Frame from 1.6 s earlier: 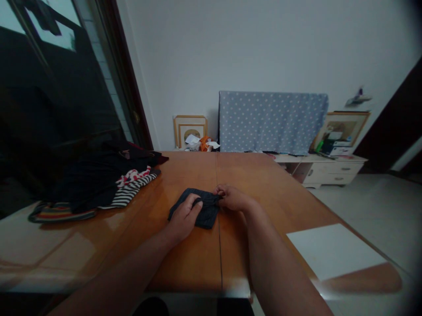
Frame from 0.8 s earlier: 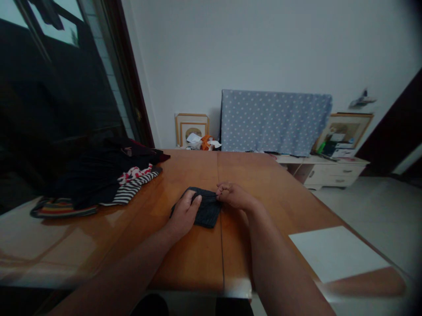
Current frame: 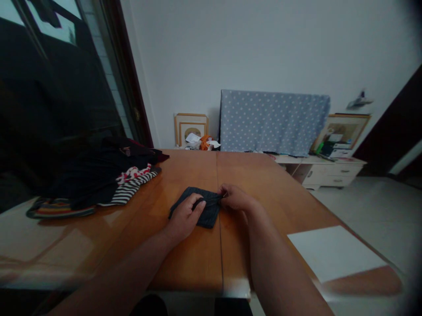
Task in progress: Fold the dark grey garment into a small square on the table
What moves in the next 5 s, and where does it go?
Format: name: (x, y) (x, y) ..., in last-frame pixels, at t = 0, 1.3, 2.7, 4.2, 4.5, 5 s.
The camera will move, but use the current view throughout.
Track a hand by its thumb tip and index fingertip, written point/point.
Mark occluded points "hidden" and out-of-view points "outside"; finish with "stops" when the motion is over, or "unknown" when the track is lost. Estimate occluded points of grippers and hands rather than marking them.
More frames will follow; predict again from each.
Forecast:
left hand: (204, 203)/(205, 204) (205, 212)/(204, 211) (208, 223)/(207, 223) (205, 222)/(207, 222) (195, 201)/(197, 199) (182, 201)/(181, 198)
right hand: (224, 203)/(220, 198) (225, 206)/(226, 205) (227, 201)/(223, 199) (221, 196)/(223, 195) (217, 202)/(219, 200) (201, 211)/(203, 210)

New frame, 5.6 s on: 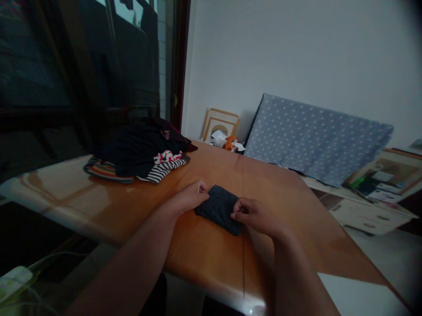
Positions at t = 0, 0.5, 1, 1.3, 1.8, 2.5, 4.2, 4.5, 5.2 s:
left hand: (209, 197)/(207, 193) (205, 199)/(205, 196) (208, 192)/(205, 194) (210, 197)/(207, 195) (210, 200)/(208, 194) (218, 205)/(222, 193) (196, 173)/(202, 178) (197, 173)/(203, 177) (202, 175)/(204, 181)
right hand: (235, 218)/(236, 215) (232, 225)/(233, 217) (237, 206)/(238, 208) (244, 197)/(245, 195) (248, 195)/(244, 200) (233, 201)/(239, 195) (221, 212)/(229, 198) (231, 198)/(235, 194) (226, 198)/(226, 199)

